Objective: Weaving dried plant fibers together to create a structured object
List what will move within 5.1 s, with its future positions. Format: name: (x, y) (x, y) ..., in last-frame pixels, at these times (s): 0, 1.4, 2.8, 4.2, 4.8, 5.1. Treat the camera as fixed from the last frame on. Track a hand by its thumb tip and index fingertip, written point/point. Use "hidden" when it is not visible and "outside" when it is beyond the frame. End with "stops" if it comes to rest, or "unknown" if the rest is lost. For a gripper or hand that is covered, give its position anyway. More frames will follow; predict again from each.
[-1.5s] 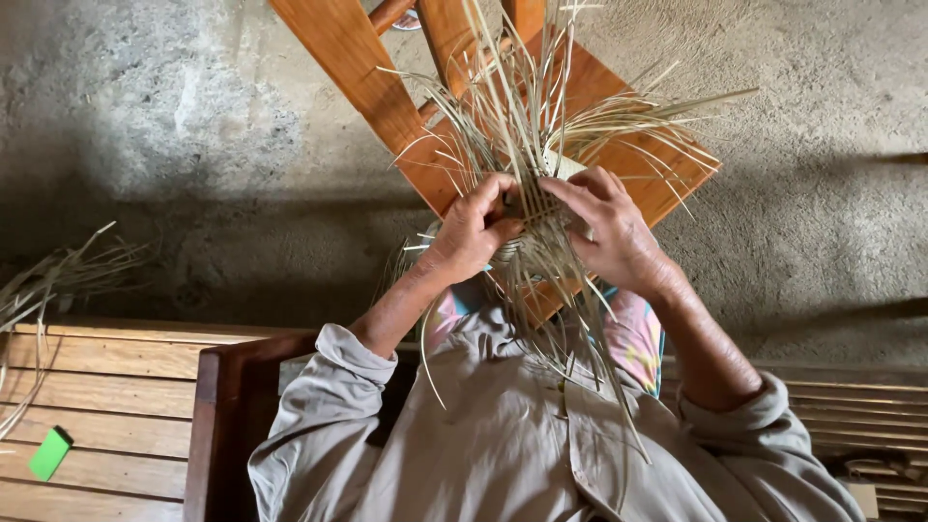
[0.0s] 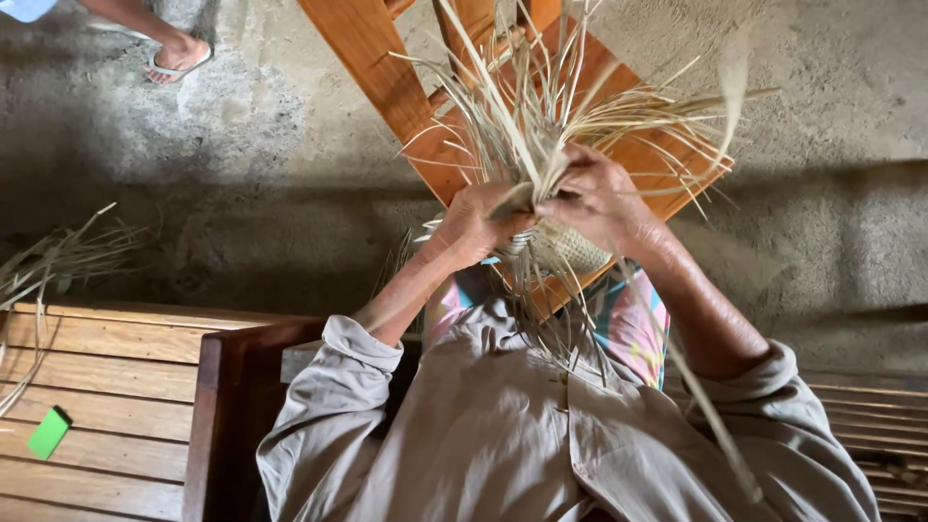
partly woven straw hat with loose strands: (551, 222) (556, 217) (558, 212) (561, 211) stops
left hand: (538, 220)/(536, 213) (560, 215)/(537, 215) (559, 205)/(531, 179) (564, 190)/(546, 182) (572, 187)/(540, 186) (555, 178)/(522, 164)
right hand: (530, 214)/(541, 198) (559, 221)/(573, 201) (578, 206)/(574, 199) (564, 203)/(570, 195) (479, 289)/(469, 276) (489, 295)/(468, 276)

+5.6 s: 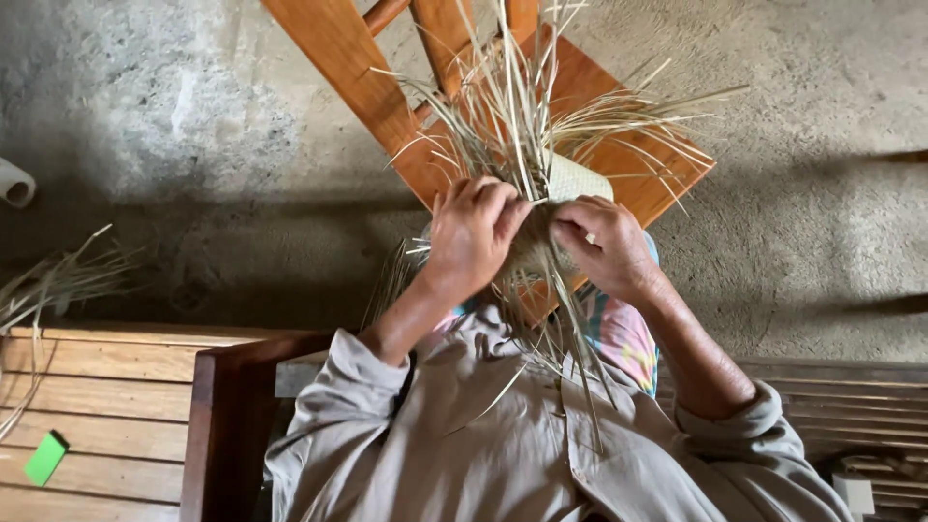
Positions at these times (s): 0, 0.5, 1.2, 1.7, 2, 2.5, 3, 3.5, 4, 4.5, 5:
left hand: (529, 206)/(514, 197) (520, 220)/(518, 196) (524, 211)/(544, 182) (520, 215)/(514, 212) (528, 216)/(521, 214) (521, 205)/(512, 209) (537, 207)/(518, 210) (543, 214)/(521, 214) (546, 210)/(526, 213) (554, 204)/(531, 208) (557, 204)/(529, 211)
right hand: (548, 229)/(549, 225) (571, 241)/(546, 193) (559, 225)/(543, 186) (525, 216)/(526, 190) (519, 226)/(518, 188) (525, 214)/(536, 202) (538, 225)/(541, 219) (537, 195)/(540, 189) (525, 185)/(532, 189) (528, 171)/(530, 160) (540, 178)/(551, 171)

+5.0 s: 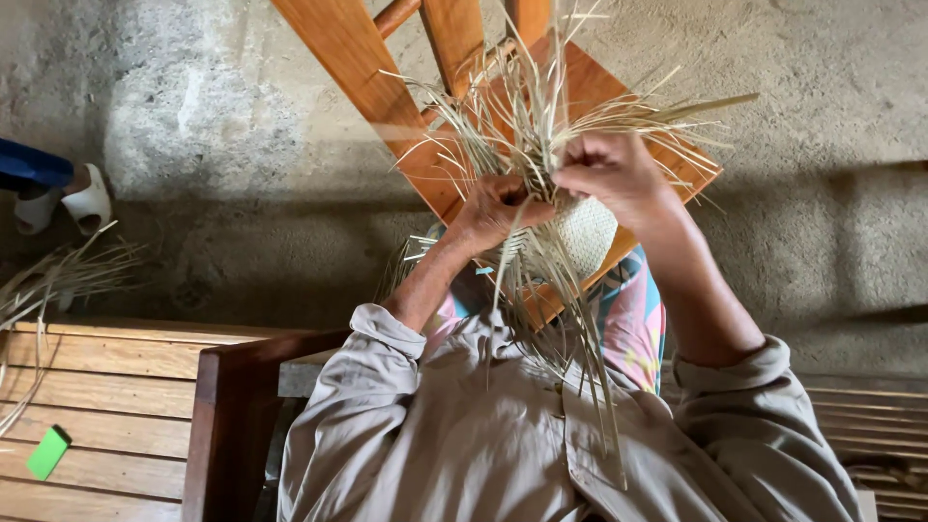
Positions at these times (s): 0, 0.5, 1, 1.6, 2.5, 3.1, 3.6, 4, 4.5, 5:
left hand: (569, 207)/(540, 214) (565, 201)/(543, 217) (555, 185)/(518, 215) (514, 199)/(501, 202) (531, 210)/(534, 180) (528, 218)/(524, 208) (534, 206)/(526, 211) (547, 209)/(527, 208) (556, 212)/(538, 212) (554, 208)/(528, 215)
right hand: (552, 181)/(563, 174) (561, 182)/(568, 184) (466, 261)/(462, 258) (578, 220)/(550, 185) (563, 235)/(546, 188) (511, 208)/(512, 187) (546, 216)/(543, 215) (532, 204)/(536, 184) (545, 188)/(542, 186) (570, 200)/(573, 204)

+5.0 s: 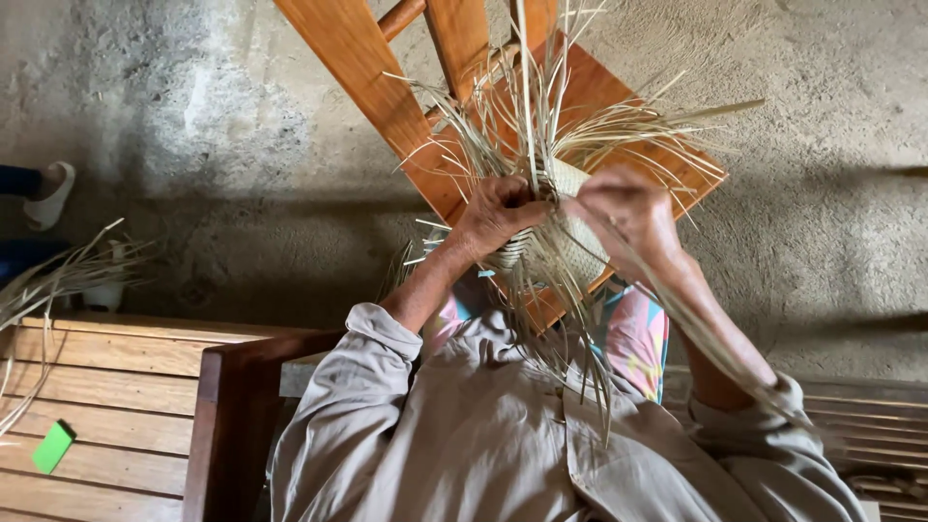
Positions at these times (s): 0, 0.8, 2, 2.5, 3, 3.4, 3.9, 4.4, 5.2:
partly woven straw hat with loose strands: (550, 223) (549, 221) (554, 222) (548, 224) (547, 227) (566, 245) (554, 222) stops
left hand: (557, 212)/(532, 219) (550, 213)/(537, 196) (556, 189)/(525, 198) (538, 212)/(532, 194) (544, 205)/(545, 175) (549, 223)/(549, 220) (530, 209)/(538, 201) (569, 199)/(561, 189) (553, 201)/(537, 209)
right hand: (574, 205)/(577, 208) (551, 193)/(545, 186) (577, 186)/(573, 142) (556, 213)/(555, 177) (558, 220)/(555, 183) (565, 225)/(558, 205) (554, 191)/(558, 185) (557, 191)/(569, 176) (569, 250)/(601, 258)

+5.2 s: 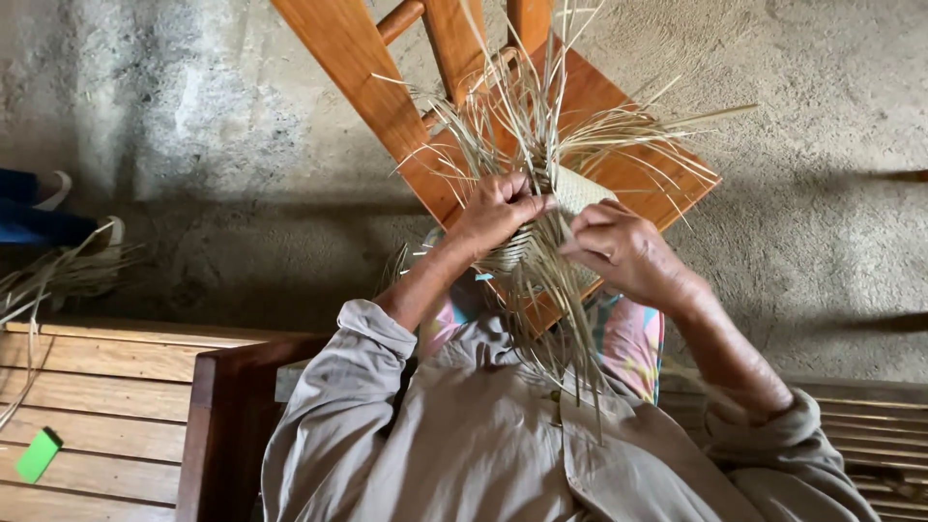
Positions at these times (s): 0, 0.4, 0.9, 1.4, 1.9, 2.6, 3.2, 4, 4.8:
left hand: (545, 202)/(528, 210) (556, 210)/(549, 208) (538, 186)/(526, 205) (539, 202)/(522, 212) (535, 213)/(537, 183) (529, 205)/(524, 202) (543, 204)/(534, 201) stops
right hand: (561, 250)/(592, 259) (559, 184)/(562, 183) (540, 239)/(550, 226) (574, 214)/(580, 156) (557, 216)/(540, 166) (532, 201)/(535, 187) (527, 183)/(527, 176) (548, 197)/(549, 192) (536, 197)/(543, 185)

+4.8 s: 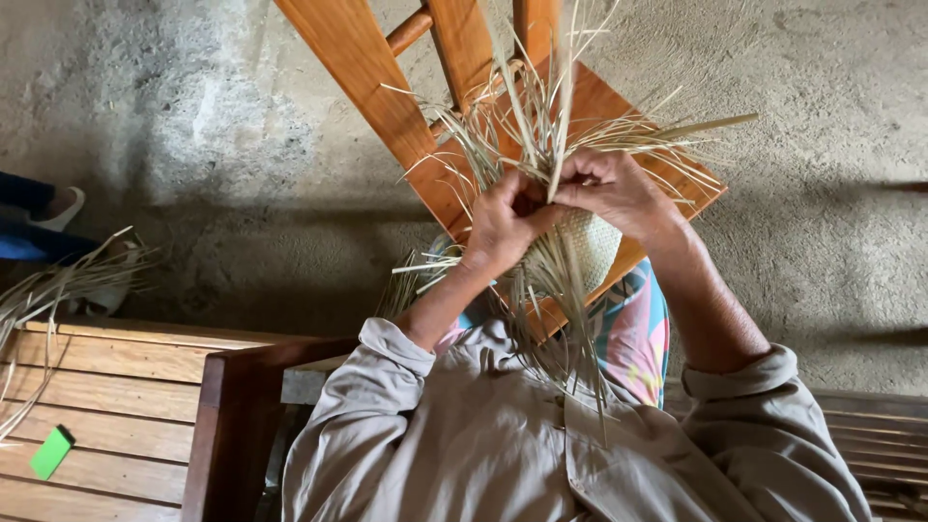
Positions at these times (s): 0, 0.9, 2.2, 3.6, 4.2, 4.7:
left hand: (568, 207)/(548, 196) (547, 195)/(523, 202) (542, 209)/(549, 168) (549, 199)/(541, 197) (551, 204)/(539, 204) (558, 196)/(551, 187)
right hand: (546, 198)/(552, 187) (570, 190)/(560, 159) (560, 192)/(547, 165) (551, 185)/(547, 181) (571, 244)/(564, 238) (560, 182)/(565, 177)

